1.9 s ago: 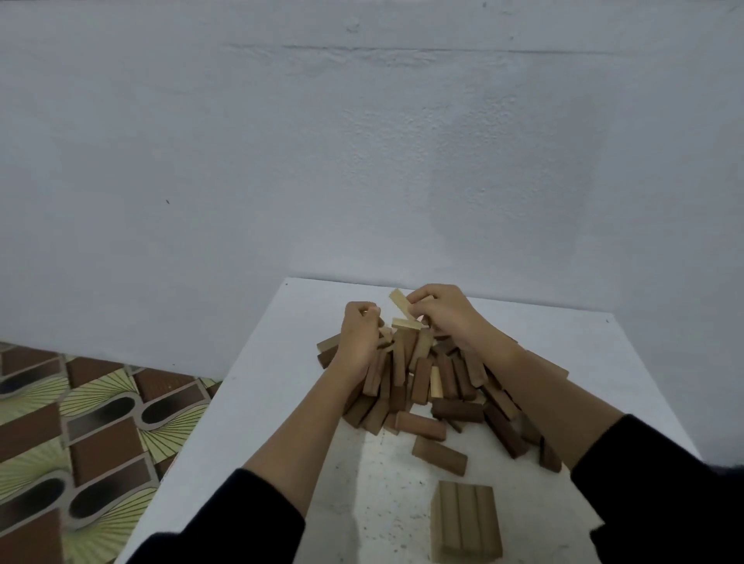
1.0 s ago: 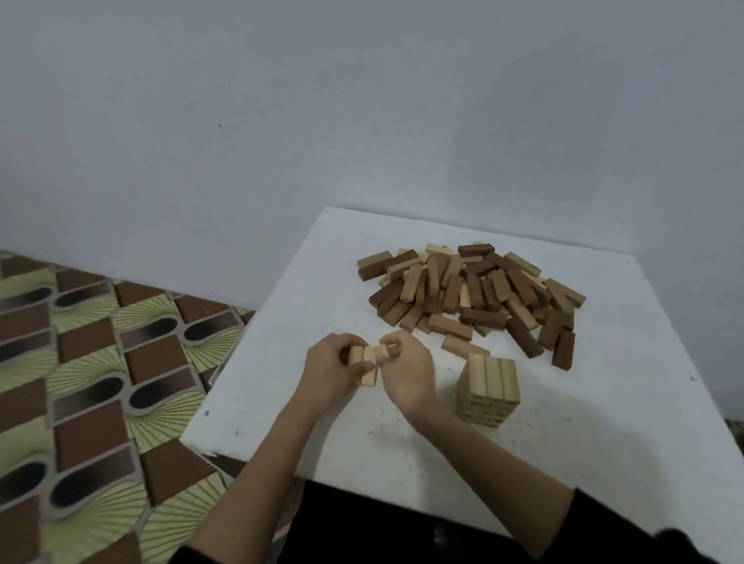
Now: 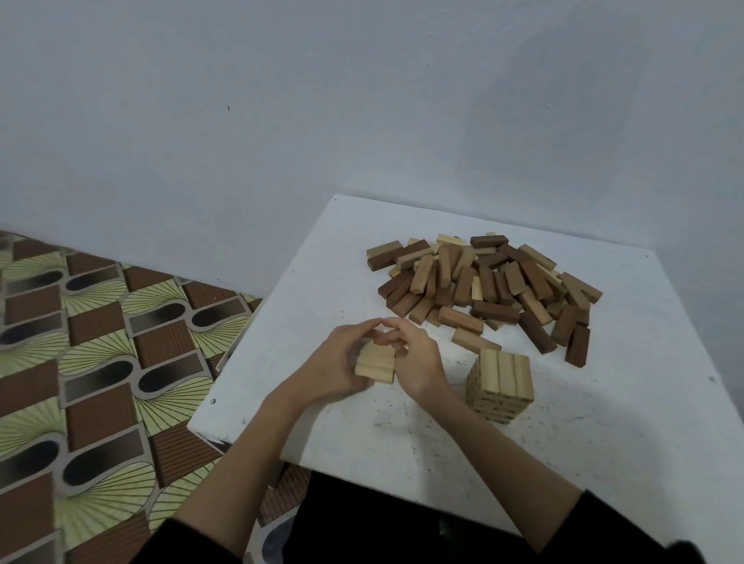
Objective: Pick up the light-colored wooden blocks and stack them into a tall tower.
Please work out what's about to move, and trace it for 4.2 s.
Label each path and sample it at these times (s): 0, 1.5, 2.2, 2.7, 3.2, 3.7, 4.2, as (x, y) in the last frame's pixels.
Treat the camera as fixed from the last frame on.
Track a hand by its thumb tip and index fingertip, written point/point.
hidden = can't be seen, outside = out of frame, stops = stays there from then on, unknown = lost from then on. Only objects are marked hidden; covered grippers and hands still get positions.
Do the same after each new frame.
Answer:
set of three light wooden blocks: (375, 362) (375, 343) (375, 344) (367, 328) (495, 329) (508, 364) (509, 367)
left hand: (370, 378)/(379, 322) (377, 357)/(363, 302) (377, 356)/(358, 298) (372, 346)/(347, 283) (503, 355)/(489, 262) (515, 388)/(503, 301) (515, 401)/(499, 305)
right hand: (402, 347)/(379, 326) (399, 355)/(405, 320) (398, 355)/(404, 319) (388, 346)/(398, 293) (503, 356)/(534, 262) (514, 388)/(537, 306) (503, 400)/(526, 310)

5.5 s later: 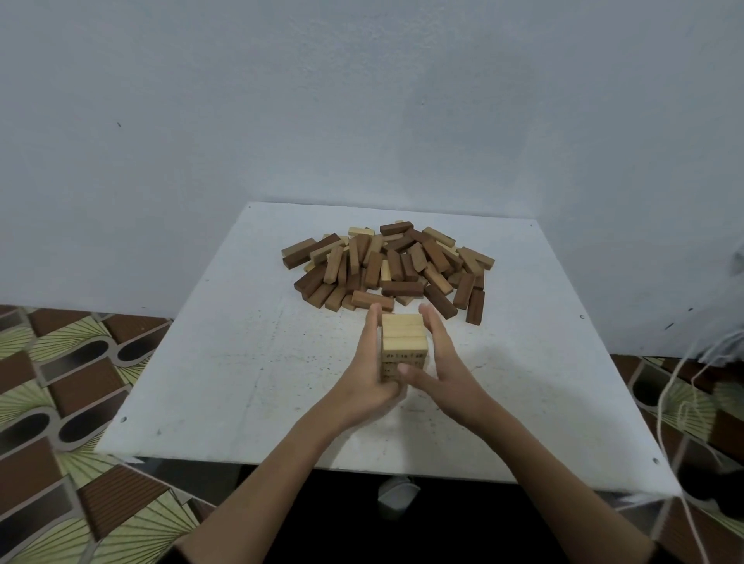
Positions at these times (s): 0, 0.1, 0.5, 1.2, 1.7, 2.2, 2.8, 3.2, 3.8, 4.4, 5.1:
set of three light wooden blocks: hidden hidden hidden hidden hidden hidden hidden hidden hidden (349, 235) (308, 296)
left hand: (401, 380)/(386, 307) (402, 381)/(380, 303) (408, 379)/(381, 300) (399, 384)/(376, 309) (398, 385)/(378, 310) (335, 309)/(352, 271) (340, 236)/(342, 243) (338, 246)/(336, 251) (347, 230)/(340, 235) (350, 235)/(358, 227) (312, 292)/(309, 277)
right hand: (388, 363)/(420, 300) (385, 364)/(419, 300) (389, 364)/(419, 303) (389, 365)/(420, 307) (388, 367)/(420, 307) (423, 282)/(417, 266) (379, 276)/(382, 255) (391, 224)/(381, 215) (377, 214)/(372, 212) (403, 257)/(403, 236) (328, 261)/(312, 232)

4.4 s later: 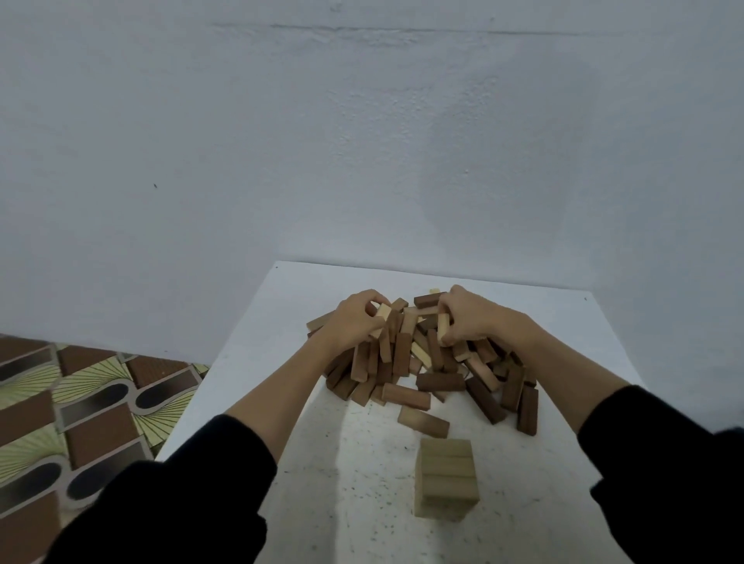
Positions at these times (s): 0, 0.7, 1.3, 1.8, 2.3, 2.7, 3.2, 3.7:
set of three light wooden blocks: (381, 317) (334, 401) (321, 452) (318, 456) (317, 458) (317, 458) (350, 434) (451, 460)
left hand: (382, 318)/(391, 308) (338, 397)/(336, 378) (321, 452)/(313, 415) (316, 483)/(315, 419) (317, 481)/(312, 415) (316, 485)/(312, 416) (348, 465)/(338, 378) (449, 492)/(444, 394)
right hand: (442, 342)/(442, 316) (360, 372)/(343, 340) (339, 426)/(341, 412) (329, 473)/(320, 415) (320, 473)/(316, 414) (322, 472)/(315, 411) (353, 457)/(343, 380) (445, 487)/(441, 400)

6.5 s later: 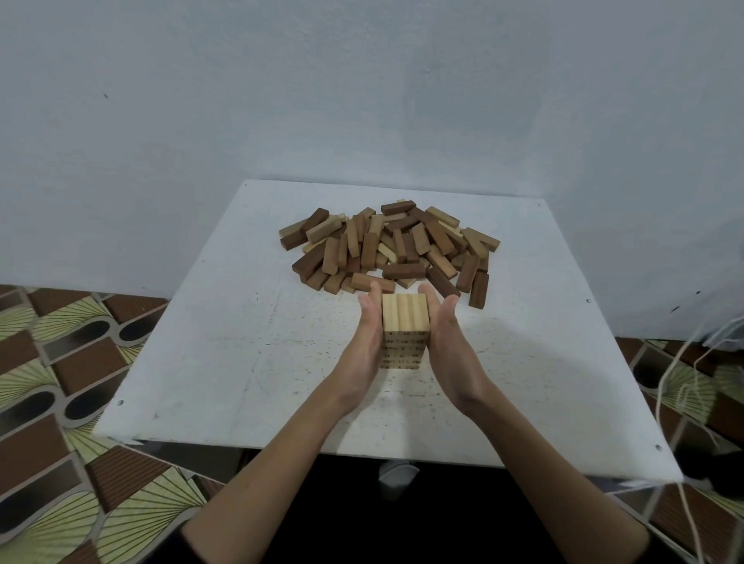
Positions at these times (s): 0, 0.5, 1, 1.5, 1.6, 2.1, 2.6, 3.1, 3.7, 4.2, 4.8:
left hand: (371, 291)/(384, 283) (407, 342)/(388, 258) (409, 336)/(386, 257) (374, 277)/(392, 271) (366, 277)/(402, 285) (369, 283)/(411, 283) (359, 257)/(377, 262) (383, 243)/(391, 246) (383, 241)/(398, 248) (387, 240)/(401, 243) (396, 217)/(396, 217)
right hand: (448, 291)/(424, 275) (404, 343)/(416, 266) (402, 337)/(412, 267) (417, 290)/(418, 266) (436, 277)/(418, 269) (449, 289)/(412, 292) (433, 265)/(424, 259) (420, 235)/(407, 233) (458, 229)/(450, 229) (450, 223)/(450, 223) (451, 214)/(453, 219)

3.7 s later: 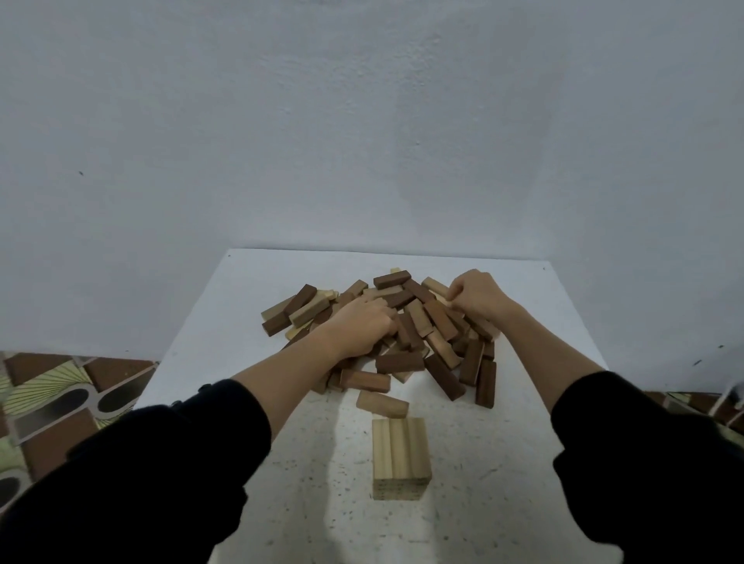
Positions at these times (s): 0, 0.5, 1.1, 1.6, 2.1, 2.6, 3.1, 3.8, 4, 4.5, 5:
set of three light wooden blocks: hidden hidden (440, 286) (389, 271) (281, 393) (273, 442) (274, 445) (264, 426) stops
left hand: (375, 325)/(392, 329) (379, 323)/(395, 325) (389, 300)/(388, 299) (387, 268)/(383, 264) (291, 392)/(302, 382) (270, 436)/(276, 419) (253, 459)/(268, 402) (276, 445)/(253, 378) stops
right hand: (458, 305)/(449, 305) (449, 297)/(449, 296) (449, 289)/(452, 293) (398, 279)/(391, 277) (255, 381)/(267, 362) (292, 425)/(293, 417) (311, 446)/(295, 410) (300, 437)/(291, 393) (289, 437)/(298, 384) stops

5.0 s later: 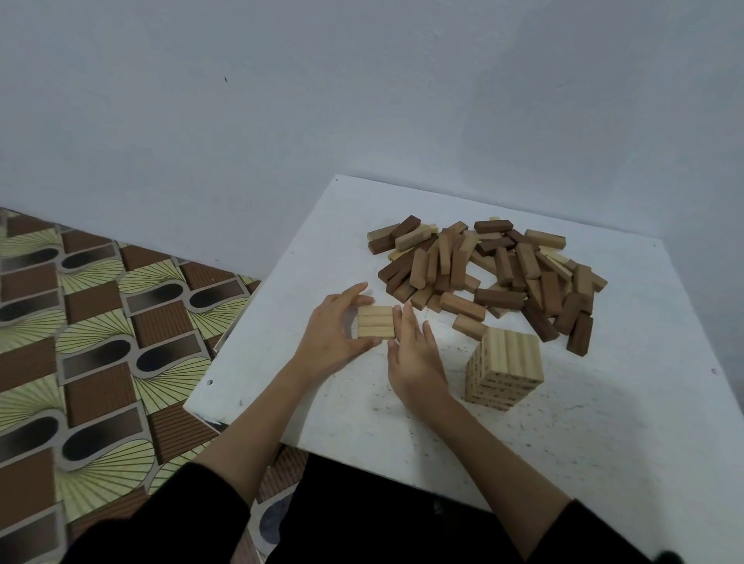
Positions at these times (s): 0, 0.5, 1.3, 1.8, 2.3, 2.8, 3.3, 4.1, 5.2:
set of three light wooden blocks: (375, 322) (375, 323) (436, 279) (521, 340) (520, 347) (517, 349) stops
left hand: (383, 336)/(367, 282) (378, 339)/(365, 284) (437, 308)/(419, 227) (525, 367)/(512, 274) (523, 380)/(511, 287) (513, 378)/(506, 288) (524, 389)/(490, 296) (508, 401)/(492, 309) (516, 382)/(507, 283)
right hand: (393, 338)/(407, 298) (393, 337)/(407, 297) (443, 304)/(452, 222) (519, 365)/(534, 288) (511, 379)/(534, 296) (508, 380)/(523, 296) (509, 383)/(539, 304) (501, 380)/(533, 314) (507, 379)/(525, 292)

